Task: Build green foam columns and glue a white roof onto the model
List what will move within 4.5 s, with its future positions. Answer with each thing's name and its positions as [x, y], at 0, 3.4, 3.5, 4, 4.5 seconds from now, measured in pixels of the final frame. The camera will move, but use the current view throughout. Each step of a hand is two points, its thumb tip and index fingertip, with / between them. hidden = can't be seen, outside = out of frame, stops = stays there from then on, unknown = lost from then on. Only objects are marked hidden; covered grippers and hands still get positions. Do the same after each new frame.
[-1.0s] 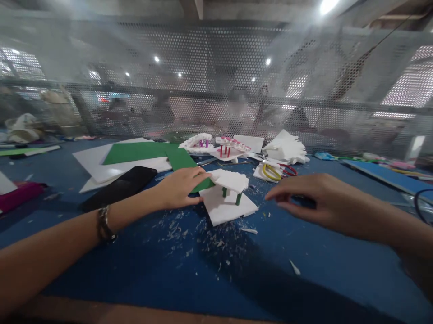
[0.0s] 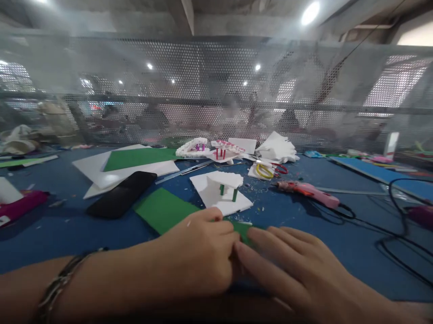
long green foam strip: [179, 215] [252, 175] [247, 204] [247, 209] [254, 200]
left hand: [237, 252]/[221, 260] [194, 186]/[187, 188] [197, 188]/[186, 194] [248, 286]/[231, 285] [258, 252]/[247, 257]
right hand: [259, 275]/[245, 261] [278, 217]/[265, 208] [262, 259]/[249, 252] [257, 288]/[270, 300] [273, 256]/[278, 272]

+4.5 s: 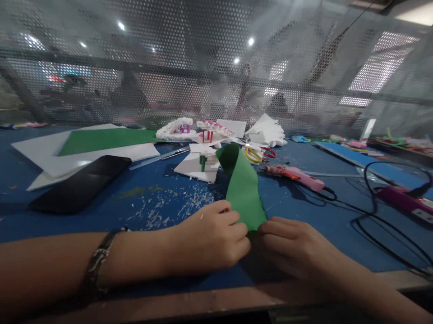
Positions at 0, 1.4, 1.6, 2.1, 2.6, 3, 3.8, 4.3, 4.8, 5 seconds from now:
long green foam strip: [243, 186] [243, 187] [243, 187] [243, 187] [245, 185] [246, 185] [245, 185] [242, 185] [215, 122] [171, 68]
left hand: [244, 240]/[233, 246] [242, 238]/[232, 239] [242, 240]/[231, 239] [245, 242]/[237, 241] [244, 235]/[241, 237] [244, 237]/[236, 234] [242, 236]/[241, 233] [241, 237]/[238, 236] [232, 51]/[223, 51] [180, 24]/[180, 23]
right hand: [260, 244]/[265, 258] [266, 240]/[273, 247] [268, 241]/[272, 244] [266, 242]/[266, 248] [266, 235]/[263, 243] [265, 229]/[267, 240] [270, 236]/[268, 239] [272, 227]/[271, 237] [256, 86]/[249, 88] outside

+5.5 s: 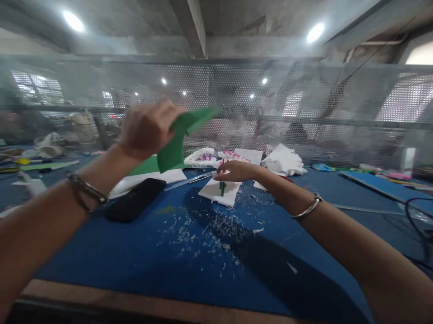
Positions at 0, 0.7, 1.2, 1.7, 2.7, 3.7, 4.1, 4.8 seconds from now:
white foam model with stairs and green columns: [221, 188] [228, 192] [228, 177] [222, 177] [238, 185] [224, 180] stops
long green foam strip: [180, 136] [179, 185] [182, 192] [196, 216] [200, 182] [201, 197] [201, 198] [202, 203]
left hand: [179, 123]/[184, 110] [184, 184]/[190, 182] [181, 184]/[189, 184] [196, 213]/[206, 212] [189, 197]/[194, 203] [212, 245]/[211, 240] [212, 236]/[210, 241] [215, 249]/[205, 251]
right hand: [213, 180]/[216, 175] [236, 184]/[234, 180] [245, 164]/[246, 168] [234, 164]/[235, 169] [236, 177]/[232, 166] [220, 234]/[218, 239] [221, 233]/[222, 237] [222, 241]/[226, 243]

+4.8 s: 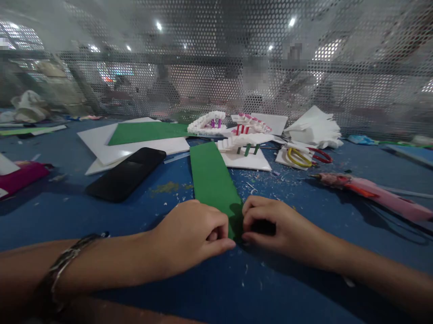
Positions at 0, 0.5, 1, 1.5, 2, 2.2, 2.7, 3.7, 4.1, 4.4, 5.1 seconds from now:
left hand: [232, 245]/[219, 245] [225, 237]/[216, 239] [231, 240]/[221, 239] [235, 243]/[221, 243] [229, 236]/[224, 238] [225, 234]/[229, 235] [223, 233]/[223, 237] [228, 233]/[216, 236] [225, 232]/[217, 232] [224, 230]/[221, 233] [222, 225]/[210, 234]
right hand: [242, 235]/[247, 238] [242, 229]/[249, 235] [242, 230]/[240, 233] [243, 231]/[243, 239] [242, 225]/[243, 235] [243, 226]/[245, 234] [244, 230]/[247, 233] [246, 228]/[245, 235] [246, 226]/[245, 232] [243, 220]/[243, 227] [245, 223]/[244, 228]

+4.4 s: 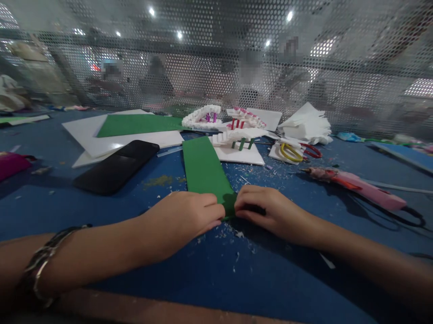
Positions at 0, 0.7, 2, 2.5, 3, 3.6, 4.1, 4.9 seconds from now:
left hand: [217, 221]/[214, 224] [215, 216]/[204, 226] [213, 214]/[216, 214] [214, 212]/[208, 215] [211, 210]/[207, 212] [209, 207]/[209, 209] [210, 206]/[206, 207] [201, 201]/[202, 204]
right hand: [236, 211]/[236, 218] [237, 214]/[237, 219] [230, 206]/[234, 212] [231, 209]/[234, 214] [231, 203]/[229, 207] [228, 201]/[227, 206] [228, 203]/[228, 206] [227, 197]/[225, 202]

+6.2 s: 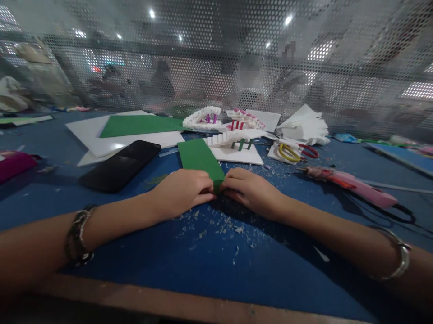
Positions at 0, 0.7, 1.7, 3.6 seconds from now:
long green foam strip: [201, 163] [193, 171] [199, 181] [284, 245]
left hand: [211, 197]/[207, 198] [237, 189]/[232, 196] [252, 191]/[246, 194] [251, 202]/[272, 200]
right hand: [226, 192]/[218, 194] [222, 212]/[230, 161] [242, 227]/[240, 177] unknown

